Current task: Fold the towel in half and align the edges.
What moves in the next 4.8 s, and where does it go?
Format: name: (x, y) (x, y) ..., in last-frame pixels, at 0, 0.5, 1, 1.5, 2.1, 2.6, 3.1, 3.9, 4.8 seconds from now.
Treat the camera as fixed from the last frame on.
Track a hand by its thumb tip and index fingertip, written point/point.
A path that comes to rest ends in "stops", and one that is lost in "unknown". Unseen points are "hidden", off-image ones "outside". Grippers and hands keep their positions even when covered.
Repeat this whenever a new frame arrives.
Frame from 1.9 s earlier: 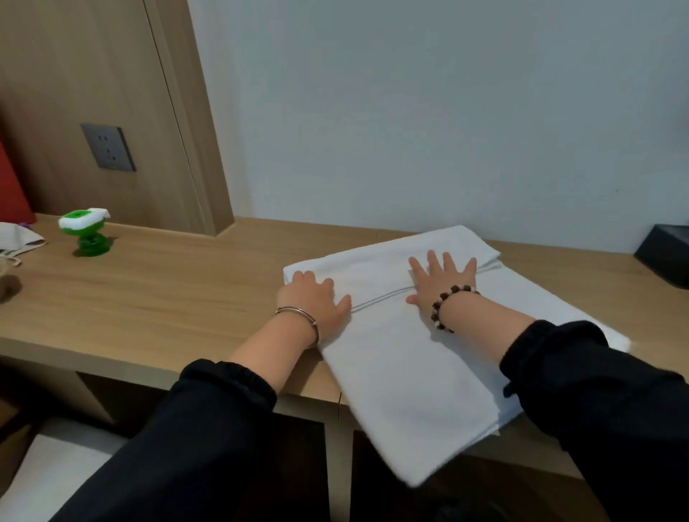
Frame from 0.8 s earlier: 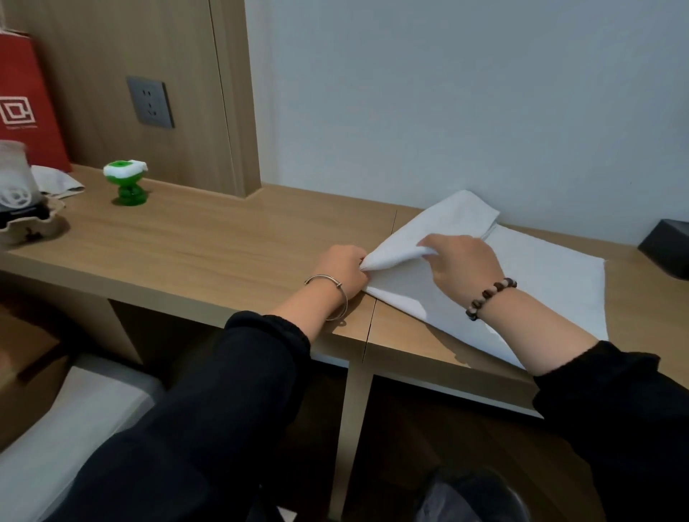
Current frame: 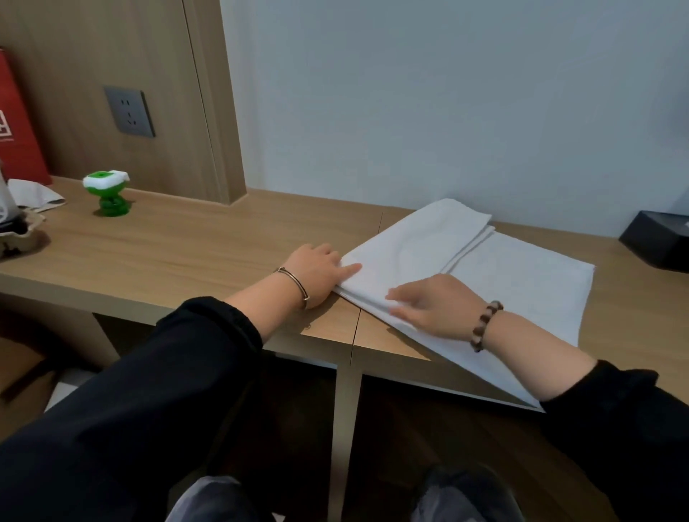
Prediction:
white towel: (484, 288) (462, 314) (431, 315) (425, 319) (425, 318) (433, 317) (423, 304) (426, 272) (426, 275)
left hand: (333, 275)/(362, 256) (354, 262)/(335, 250) (367, 275)/(372, 254) (370, 271)/(371, 267) (364, 269)/(354, 274) (363, 268)/(355, 273) (352, 259)/(343, 262) (387, 319)/(396, 292) (376, 274)/(373, 273)
right hand: (391, 298)/(393, 301) (399, 292)/(381, 294) (433, 271)/(439, 279) (443, 258)/(442, 269) (448, 274)/(445, 282) (511, 276)/(510, 283) (499, 268)/(503, 276) (442, 326)/(436, 304) (439, 281)/(430, 285)

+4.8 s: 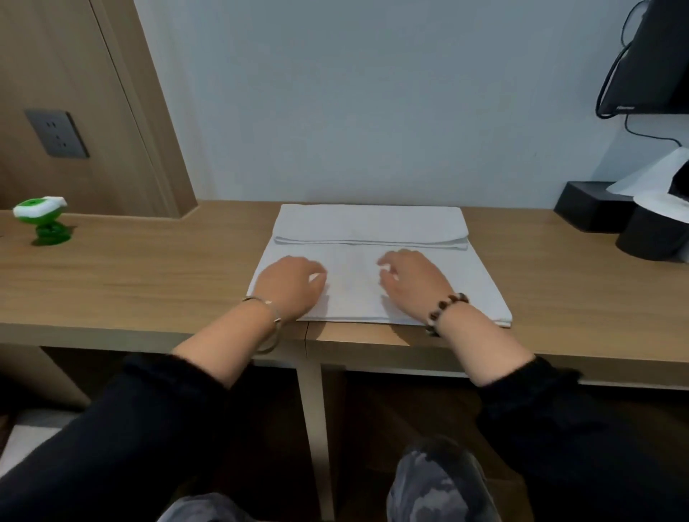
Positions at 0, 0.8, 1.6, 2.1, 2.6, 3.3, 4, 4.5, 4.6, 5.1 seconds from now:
white towel: (375, 264) (375, 264) (368, 228) (374, 241) (373, 248) (378, 247) stops
left hand: (323, 269)/(322, 268) (337, 209)/(339, 203) (293, 182)/(292, 174) (294, 254)/(287, 252) (300, 275)/(300, 262) (314, 296)/(281, 237) (294, 296)/(272, 237) (286, 295)/(269, 241) (286, 295)/(269, 239) (282, 298)/(290, 266)
right hand: (383, 268)/(377, 273) (398, 206)/(399, 196) (428, 174)/(425, 170) (456, 249)/(445, 244) (440, 257)/(419, 234) (376, 272)/(337, 234) (368, 272)/(334, 259) (373, 275)/(337, 264) (373, 275)/(336, 262) (350, 247)/(346, 258)

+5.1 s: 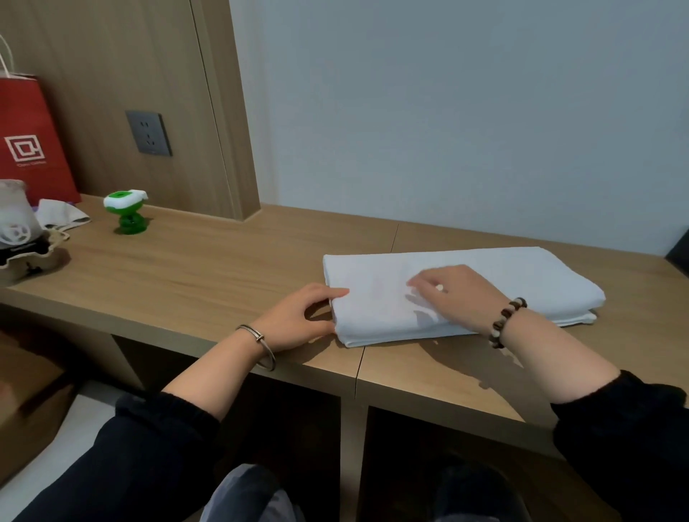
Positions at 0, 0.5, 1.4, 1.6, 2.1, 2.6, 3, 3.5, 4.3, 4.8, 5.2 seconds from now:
white towel: (458, 291) (464, 297) (473, 294) (476, 295) (476, 296) (460, 292) (454, 289) (452, 289) (452, 288) (456, 288) (452, 280)
left hand: (335, 324)/(347, 290) (317, 258)/(323, 262) (340, 268)/(336, 259) (346, 267)/(344, 270) (359, 297)/(353, 305) (367, 317)/(373, 316) (336, 297)/(331, 267) (331, 288)/(331, 292) (332, 283)/(342, 281) (378, 268)/(382, 258) (426, 319)/(430, 288)
right hand: (417, 278)/(409, 288) (410, 278)/(413, 259) (413, 276)/(415, 258) (413, 275)/(417, 256) (419, 275)/(428, 258) (433, 267)/(430, 272) (370, 309)/(375, 293) (371, 340)/(362, 329) (401, 344)/(388, 323) (444, 288)/(437, 275) (478, 284)/(476, 277)

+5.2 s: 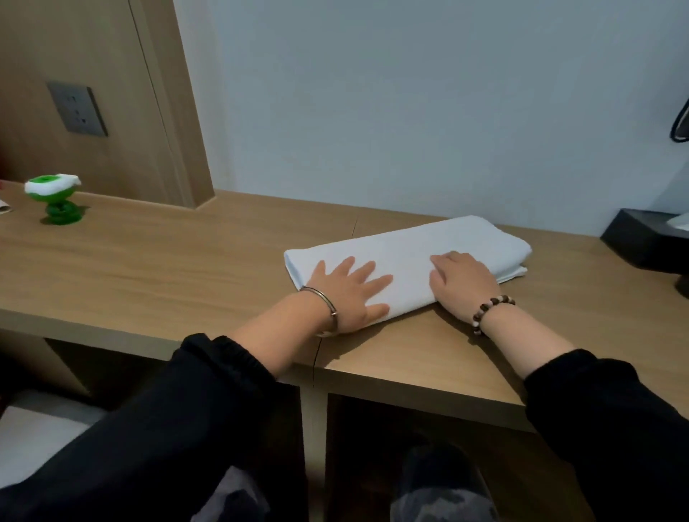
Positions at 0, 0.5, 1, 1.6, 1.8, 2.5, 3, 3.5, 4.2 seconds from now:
white towel: (409, 264) (354, 276) (325, 262) (331, 261) (330, 262) (334, 266) (335, 251) (471, 201) (421, 277)
left hand: (384, 303)/(388, 273) (341, 265)/(341, 247) (352, 264)/(347, 251) (394, 346)/(392, 293) (379, 332)/(387, 294) (364, 355)/(379, 303) (381, 290)/(372, 257) (352, 204)/(358, 188) (347, 317)/(346, 264)
right hand: (435, 267)/(433, 260) (411, 285)/(401, 266) (378, 294)/(355, 278) (420, 296)/(407, 280) (423, 292)/(406, 281) (420, 270)/(418, 281) (401, 254)/(407, 258) (466, 185)/(470, 144) (432, 270)/(426, 263)

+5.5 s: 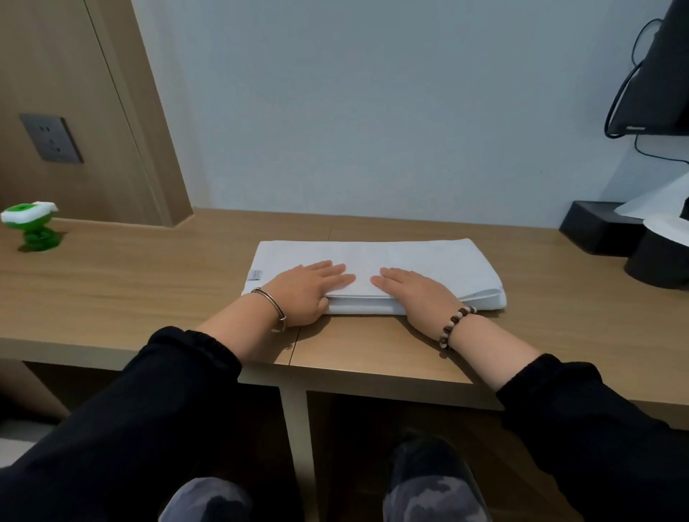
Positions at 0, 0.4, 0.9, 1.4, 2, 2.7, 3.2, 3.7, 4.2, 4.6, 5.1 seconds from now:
white towel: (375, 273) (364, 272) (367, 272) (368, 267) (365, 269) (371, 266) (372, 271) (364, 276) (355, 276) stops
left hand: (321, 294)/(353, 270) (322, 293)/(342, 270) (229, 280)/(238, 270) (254, 276)/(252, 245) (249, 258)/(249, 234) (261, 255)/(255, 226) (263, 279)/(260, 257) (274, 267)/(268, 246) (346, 289)/(347, 263) (342, 305)/(352, 277) (358, 282)/(355, 261)
right hand: (401, 291)/(371, 269) (477, 283)/(446, 256) (476, 264)/(477, 274) (475, 255)/(488, 265) (476, 245)/(477, 249) (467, 239)/(462, 239) (474, 270)/(485, 275) (452, 282)/(458, 281) (390, 289)/(387, 280) (387, 295)/(390, 309) (388, 279)/(378, 259)

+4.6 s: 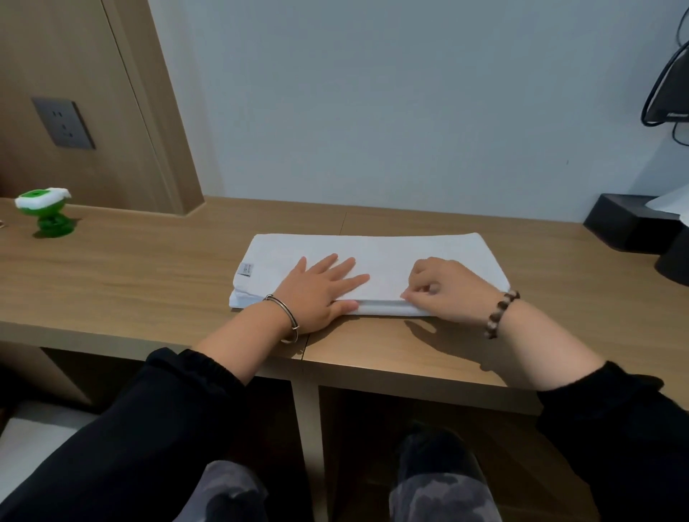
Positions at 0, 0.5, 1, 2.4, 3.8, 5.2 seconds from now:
white towel: (368, 271) (366, 273) (349, 268) (335, 256) (336, 259) (366, 283)
left hand: (356, 299)/(367, 270) (373, 275)/(369, 253) (332, 260)/(338, 242) (327, 337)/(320, 279) (321, 331)/(323, 327) (289, 273)/(286, 253)
right hand: (403, 290)/(406, 304) (403, 272)/(393, 252) (450, 248)/(442, 266) (330, 306)/(318, 294) (422, 297)/(413, 300) (398, 265)/(407, 246)

